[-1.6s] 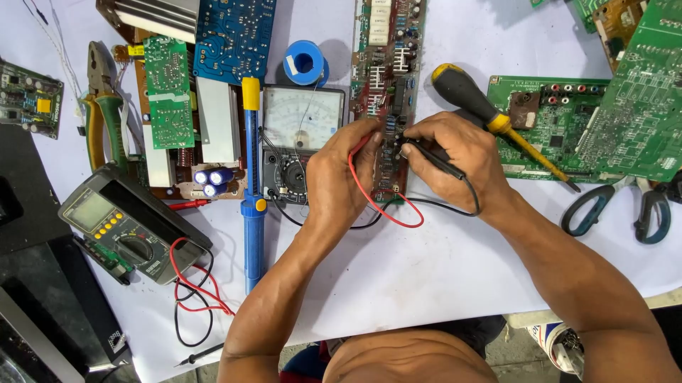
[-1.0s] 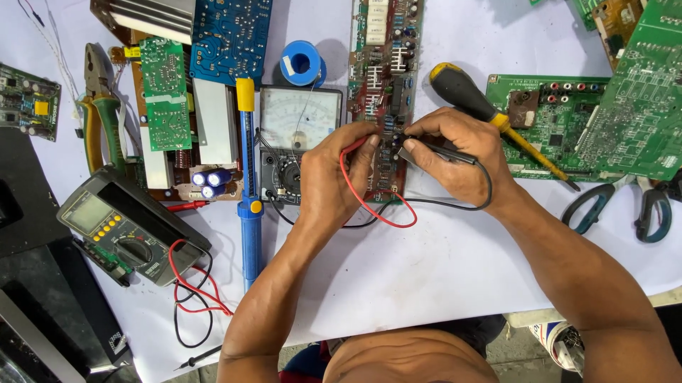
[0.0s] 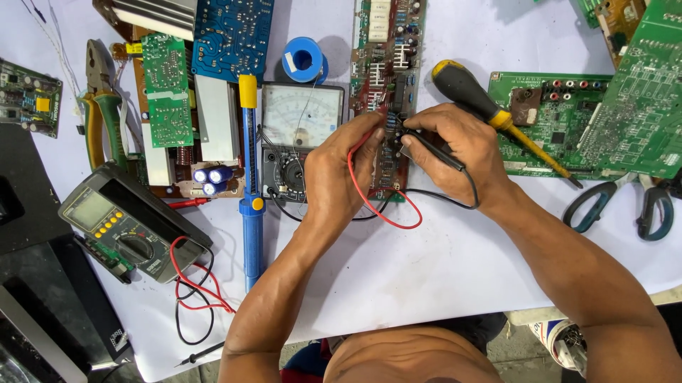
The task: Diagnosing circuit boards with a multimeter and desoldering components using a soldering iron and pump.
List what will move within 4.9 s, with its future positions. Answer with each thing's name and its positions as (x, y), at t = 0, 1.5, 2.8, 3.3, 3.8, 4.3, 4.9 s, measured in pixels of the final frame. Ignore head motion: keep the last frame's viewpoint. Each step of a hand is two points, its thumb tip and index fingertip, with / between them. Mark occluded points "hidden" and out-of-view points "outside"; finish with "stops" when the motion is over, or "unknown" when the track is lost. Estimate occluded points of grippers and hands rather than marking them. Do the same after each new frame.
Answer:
long red and green circuit board: (386, 66) (369, 81) (399, 138) (423, 84) (452, 88) (452, 88) (460, 61)
red multimeter probe: (363, 139) hidden (266, 204) (278, 184) (325, 165) (343, 136) (282, 54)
black multimeter probe: (437, 151) (412, 135) (452, 143) (474, 106) (423, 154) (428, 221) (430, 76)
yellow and black screwdriver: (499, 118) (499, 118) (499, 118) (499, 118) (499, 118) (423, 206) (398, 162)
blue solder wire spool: (304, 61) (304, 61) (304, 61) (304, 61) (304, 61) (304, 61) (275, 34)
left hand: (379, 130)/(382, 115) (354, 176)/(365, 149) (283, 177)/(291, 153) (294, 162)/(298, 140) (343, 147)/(323, 111) (343, 119)/(335, 87) (301, 44)/(254, 40)
right hand: (408, 134)/(409, 125) (382, 147)/(375, 108) (423, 122)/(418, 126) (439, 71)/(441, 78) (421, 139)/(420, 141) (399, 203)/(403, 190) (402, 96)/(408, 54)

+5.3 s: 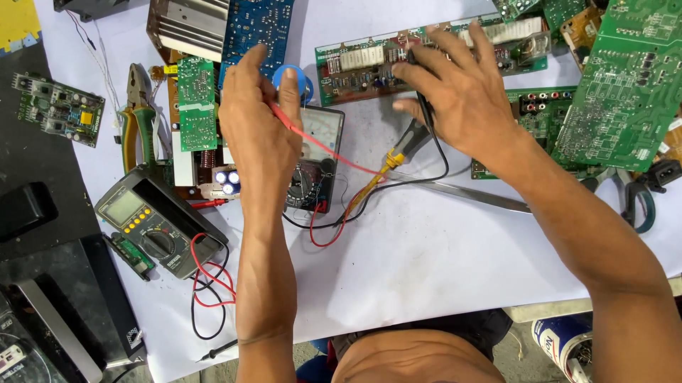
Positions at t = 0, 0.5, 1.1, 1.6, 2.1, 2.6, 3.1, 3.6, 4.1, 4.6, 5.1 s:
red multimeter probe: (277, 111) (299, 111) (146, 116) (227, 128) (307, 122) (370, 123) (376, 121) (375, 117) (377, 116) (373, 113) (369, 110)
black multimeter probe: (422, 98) (483, 159) (513, 150) (364, 31) (407, 82) (454, 114) (445, 120) (442, 120) (443, 69) (441, 70) (445, 64)
yellow and black screwdriver: (395, 157) (457, 140) (478, 135) (336, 41) (324, 29) stops
left hand: (288, 70)/(262, 49) (333, 87)/(336, 71) (140, 84)/(155, 62) (265, 104)/(268, 79) (329, 100)/(336, 82) (384, 111)/(381, 105) (385, 105)/(384, 102) (386, 103)/(382, 97) (392, 103)/(390, 96) (392, 99)/(390, 95) (390, 94)/(391, 93)
right hand: (391, 103)/(397, 68) (445, 156)/(474, 127) (472, 152)/(479, 130) (326, 34)/(349, 57) (374, 93)/(383, 63) (429, 107)/(432, 87) (415, 110)/(418, 104) (411, 111)/(409, 101) (408, 72)/(411, 69) (409, 73)/(413, 68) (414, 69)/(419, 70)

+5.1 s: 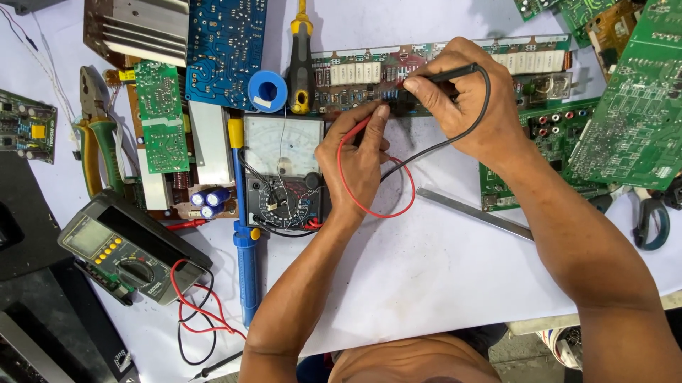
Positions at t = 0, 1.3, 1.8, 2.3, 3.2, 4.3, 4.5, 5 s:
long red and green circuit board: (439, 77) (439, 77) (439, 77) (439, 77) (439, 79) (394, 53) (393, 36) (396, 40)
red multimeter probe: (358, 128) (390, 140) (400, 137) (404, 136) (398, 149) (379, 118) (367, 92) (372, 91)
black multimeter probe: (445, 74) (474, 159) (465, 161) (467, 154) (470, 114) (484, 118) (471, 126) (475, 145)
left hand: (382, 112)/(383, 106) (417, 130)/(412, 116) (427, 126)/(420, 112) (429, 122)/(424, 109) (420, 143)/(416, 130) (397, 112)/(398, 100) (384, 83)/(387, 69) (393, 86)/(394, 68)
right hand: (409, 82)/(415, 80) (450, 139)/(448, 131) (445, 141)/(444, 135) (446, 133)/(443, 125) (440, 92)/(464, 74) (453, 108)/(473, 74) (440, 113)/(456, 93) (440, 139)/(432, 119)

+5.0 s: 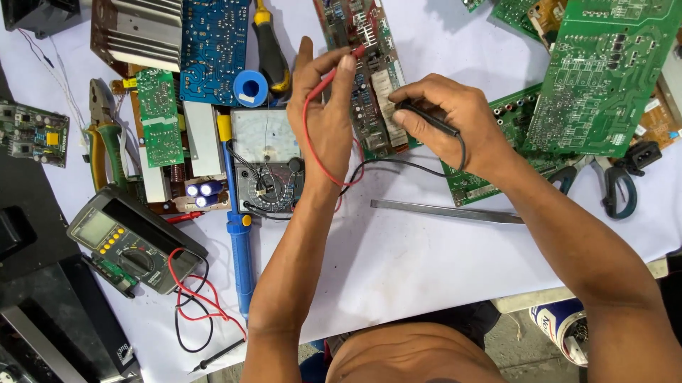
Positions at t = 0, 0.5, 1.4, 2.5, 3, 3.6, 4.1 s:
red multimeter probe: (334, 73) (337, 125) (333, 100) (334, 102) (333, 101) (330, 104) (328, 107)
black multimeter probe: (430, 118) (401, 116) (409, 113) (410, 103) (406, 102) (408, 102) (395, 107)
left hand: (349, 67)/(352, 53) (352, 114)/(353, 111) (353, 94)/(350, 104) (352, 96)/(350, 100) (351, 94)/(352, 92) (349, 96)/(347, 101) (344, 100)/(342, 104)
right hand: (399, 115)/(392, 98) (372, 107)/(379, 102) (379, 111)/(381, 98) (376, 104)/(381, 89) (376, 100)/(378, 86) (374, 104)/(379, 88) (362, 106)/(368, 93)

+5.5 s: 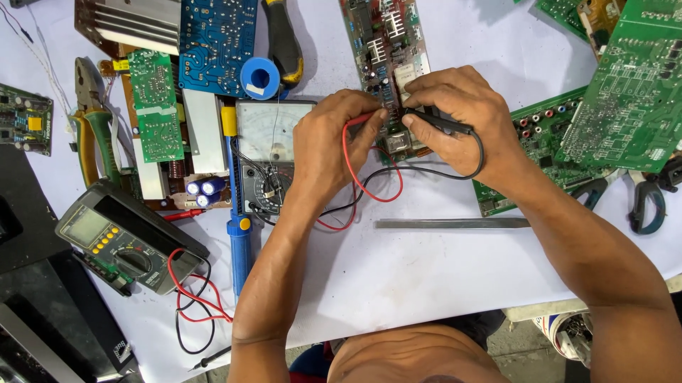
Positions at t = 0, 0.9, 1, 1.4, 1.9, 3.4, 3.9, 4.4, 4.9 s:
black multimeter probe: (439, 122) (449, 122) (449, 123) (453, 124) (450, 120) (449, 119) (450, 121) (447, 119) (441, 121)
right hand: (405, 117)/(410, 104) (409, 121)/(411, 110) (411, 122)/(411, 111) (413, 129)/(412, 118) (407, 121)/(411, 108) (407, 118)/(411, 104) (407, 118)/(409, 105) (407, 115)/(410, 102) (404, 116)/(404, 101)

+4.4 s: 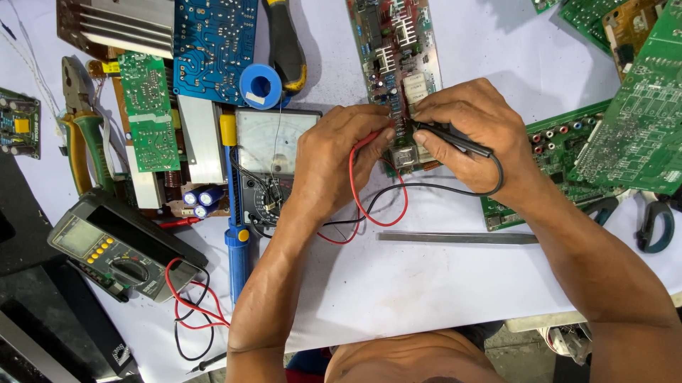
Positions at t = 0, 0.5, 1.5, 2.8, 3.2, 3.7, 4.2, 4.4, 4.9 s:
long red and green circuit board: (391, 38) (391, 38) (391, 38) (391, 38) (391, 38) (391, 38) (391, 38) (391, 38) (398, 70)
red multimeter probe: (369, 138) (372, 137) (366, 124) (362, 134) (380, 153) (377, 155) (377, 154) (383, 156) (387, 157)
black multimeter probe: (458, 140) (451, 142) (456, 118) (448, 143) (451, 140) (447, 143) (451, 138) (449, 138) (457, 142)
left hand: (392, 130)/(388, 126) (392, 127)/(390, 121) (386, 116)/(387, 107) (387, 126)/(383, 124) (391, 143)/(387, 133) (392, 142)/(387, 132) (388, 140)/(385, 128) (393, 140)/(387, 128) (395, 142)/(389, 128)
right hand: (415, 134)/(419, 120) (412, 135)/(413, 118) (413, 111)/(418, 99) (411, 134)/(414, 121) (418, 133)/(417, 119) (415, 132)/(415, 115) (416, 128)/(418, 111) (413, 128)/(413, 109) (426, 126)/(434, 111)

